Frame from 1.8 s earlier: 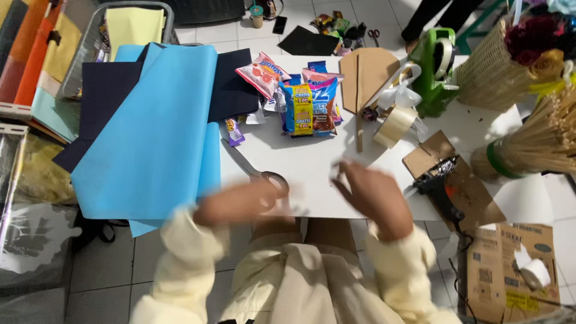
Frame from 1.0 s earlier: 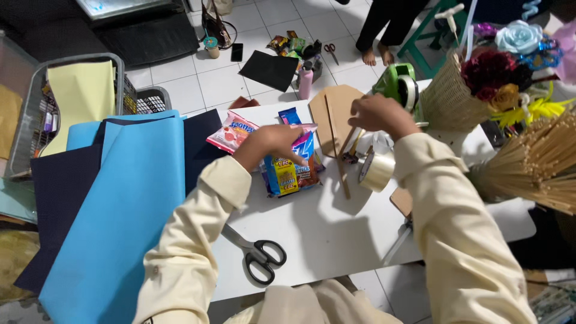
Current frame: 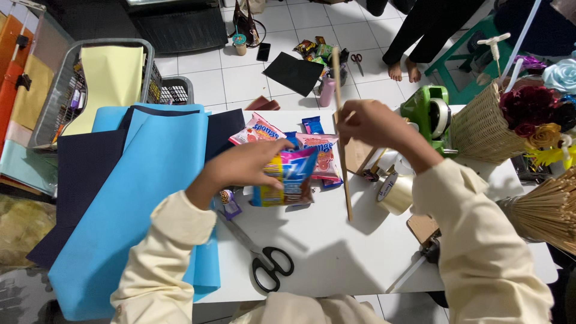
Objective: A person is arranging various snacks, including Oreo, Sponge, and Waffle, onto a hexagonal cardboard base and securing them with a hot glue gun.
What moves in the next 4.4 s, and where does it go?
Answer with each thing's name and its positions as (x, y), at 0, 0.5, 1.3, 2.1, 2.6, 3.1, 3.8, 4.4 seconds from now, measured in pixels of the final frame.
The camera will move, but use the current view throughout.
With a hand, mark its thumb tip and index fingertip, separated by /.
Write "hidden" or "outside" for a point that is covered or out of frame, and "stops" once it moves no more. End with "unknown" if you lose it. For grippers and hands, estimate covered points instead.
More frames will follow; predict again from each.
blue and brown Sweet Sticks snack bag: (284, 177) (203, 176) (270, 198) (304, 217) (301, 225) stops
wooden skewer stick: (342, 135) (317, 161) (245, 235) stops
white paper roll: (373, 157) (373, 157) (389, 146) (391, 138) (370, 179) (326, 201) (268, 208) (258, 213)
left hand: (279, 187)/(290, 149) (200, 192)/(207, 145) (257, 205)/(270, 162) (300, 202)/(304, 181) (328, 162)/(317, 135) (304, 168)/(302, 140) (237, 174)/(230, 170) (222, 184)/(215, 183)
right hand: (336, 128)/(340, 124) (249, 204)/(245, 208) (369, 166)/(379, 150) (386, 155)/(376, 141) (399, 204)/(387, 181) (346, 256)/(342, 232) (297, 268)/(291, 231) (293, 262)/(288, 234)

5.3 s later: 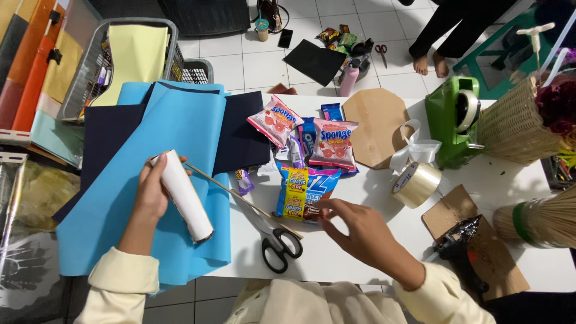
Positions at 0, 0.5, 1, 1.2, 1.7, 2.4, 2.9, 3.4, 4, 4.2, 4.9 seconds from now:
white paper roll: (186, 197) (235, 190) (321, 163) (340, 190) (336, 174) (320, 163) (332, 184) (329, 183) (306, 172) (297, 173) (243, 208)
left hand: (165, 154)/(169, 156) (222, 138)/(228, 140) (309, 168)/(297, 125) (360, 217)/(358, 169) (333, 186)/(323, 162) (284, 141)/(284, 130) (327, 199)/(326, 143) (309, 187)/(312, 165) (271, 184)/(279, 156) (270, 192)/(277, 161) (232, 233)/(196, 207)
right hand: (322, 221)/(316, 206) (338, 230)/(331, 214) (332, 200)/(338, 163) (350, 192)/(348, 166) (342, 199)/(347, 171) (335, 202)/(349, 172) (347, 210)/(349, 181) (352, 204)/(359, 172) (352, 191)/(361, 167) (345, 186)/(351, 160) (310, 222)/(304, 170)

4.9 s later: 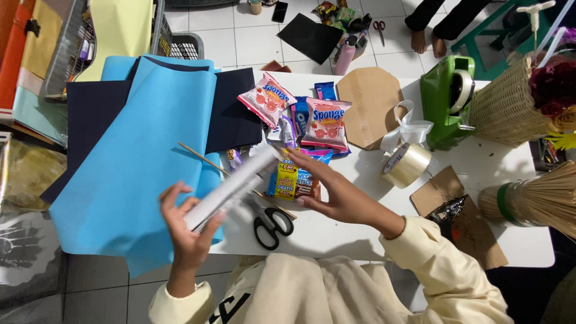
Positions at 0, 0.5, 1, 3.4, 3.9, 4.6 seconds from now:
white paper roll: (232, 187) (175, 184) (171, 187) stops
polygonal brown cardboard base: (370, 107) (370, 107) (370, 107) (388, 217) (348, 218) (344, 213)
white satin ribbon bow: (406, 129) (406, 129) (406, 129) hidden (163, 160) (164, 164)
left hand: (221, 212)/(184, 186) (179, 210)/(154, 197) (229, 215)/(215, 190) unknown
right hand: (299, 201)/(293, 150) (370, 153)/(372, 126) (383, 99)/(385, 77) (434, 197)/(432, 169) (372, 190)/(374, 173) (318, 237)/(328, 196)

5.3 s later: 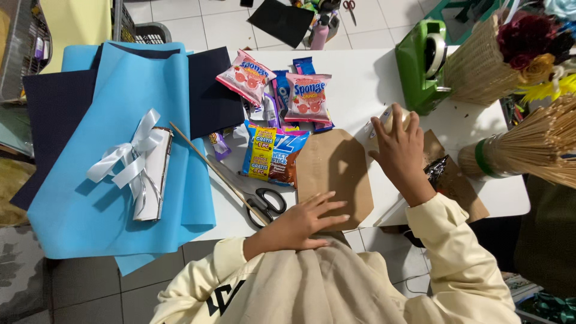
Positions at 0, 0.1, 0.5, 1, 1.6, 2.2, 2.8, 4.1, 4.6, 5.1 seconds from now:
blue and brown Sweet Sticks snack bag: (273, 155) (273, 155) (273, 155) (273, 155) (273, 155) (275, 155) (193, 131) stops
polygonal brown cardboard base: (334, 180) (333, 179) (334, 175) (330, 173) (333, 173) (333, 173) (333, 173) (333, 173) (331, 175) (321, 163)
pink Sponge snack bag: (308, 98) (308, 98) (308, 98) (308, 98) (308, 98) (309, 93) (357, 94) (359, 100) stops
blue and pink Oreo pack: (282, 93) (282, 93) (282, 93) (282, 93) (282, 93) (282, 93) (282, 93) (287, 92) (294, 89) (327, 123)
left hand: (328, 244)/(344, 220) (327, 244)/(340, 218) (334, 233)/(337, 212) (334, 228)/(333, 209) (311, 210)/(317, 189) (290, 183)/(259, 137) (226, 152)/(168, 128) (312, 206)/(311, 179) (320, 220)/(318, 189) (313, 211)/(312, 179)
right hand: (374, 153)/(376, 121) (380, 149)/(380, 120) (361, 166)/(363, 163) (336, 203)/(336, 187) (361, 183)/(356, 163) (307, 119)/(310, 82) (352, 112)/(368, 92) (283, 124)/(300, 106) (294, 115)/(306, 102) (333, 161)/(344, 140)

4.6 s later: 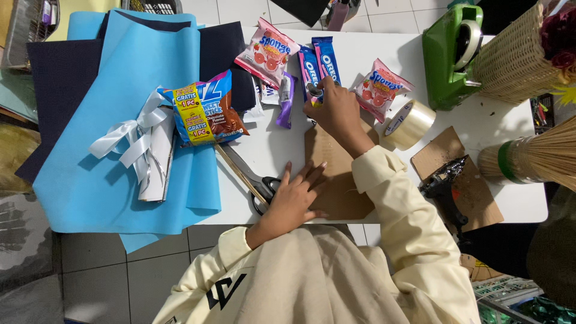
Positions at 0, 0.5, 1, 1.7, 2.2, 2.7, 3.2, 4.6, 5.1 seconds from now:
polygonal brown cardboard base: (341, 169) (332, 156) stops
blue and pink Oreo pack: (311, 77) (351, 120) (330, 146) (332, 148) (296, 163) (237, 184) (232, 185) (332, 186) (338, 156)
left hand: (326, 215)/(327, 183) (320, 205)/(322, 172) (296, 148)/(318, 107) (301, 126)/(308, 86) (278, 192)/(270, 163) (210, 144)/(183, 104) (205, 140)/(177, 106) (316, 187)/(306, 159) (331, 201)/(344, 170)
right hand: (308, 104)/(322, 90) (346, 157)/(360, 134) (329, 180)/(340, 165) (330, 183)/(343, 167) (324, 187)/(336, 161) (297, 195)/(298, 172) (296, 197)/(294, 174) (327, 190)/(329, 178) (341, 179)/(343, 171)

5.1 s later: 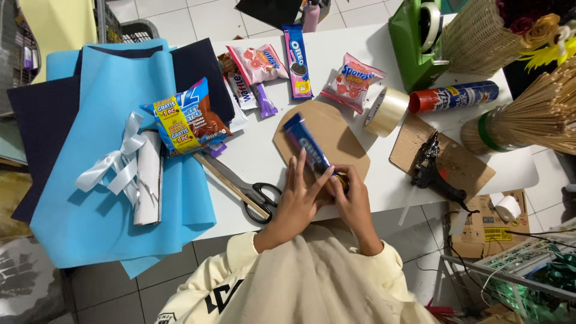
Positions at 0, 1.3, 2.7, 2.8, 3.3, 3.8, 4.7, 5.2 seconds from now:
blue and pink Oreo pack: (312, 153) (314, 144) (329, 158) (326, 163) (323, 160) (330, 161) (371, 121) (368, 122)
black hot glue gun: (430, 171) (457, 174) (514, 196) (511, 194) (502, 188) (502, 188) (465, 188) (442, 178)
left hand: (326, 198)/(333, 167) (321, 162)/(306, 141) (337, 159)/(332, 154) (333, 163)/(328, 156) (330, 162)/(323, 157) (333, 161)/(329, 161) (362, 118)/(365, 112) (365, 125)/(368, 119)
right hand: (333, 175)/(334, 167) (457, 191)/(461, 187) (477, 218)/(479, 195) (475, 217)/(478, 196) (469, 212)/(468, 195) (470, 209)/(470, 185) (443, 208)/(441, 188) (432, 193)/(429, 193)

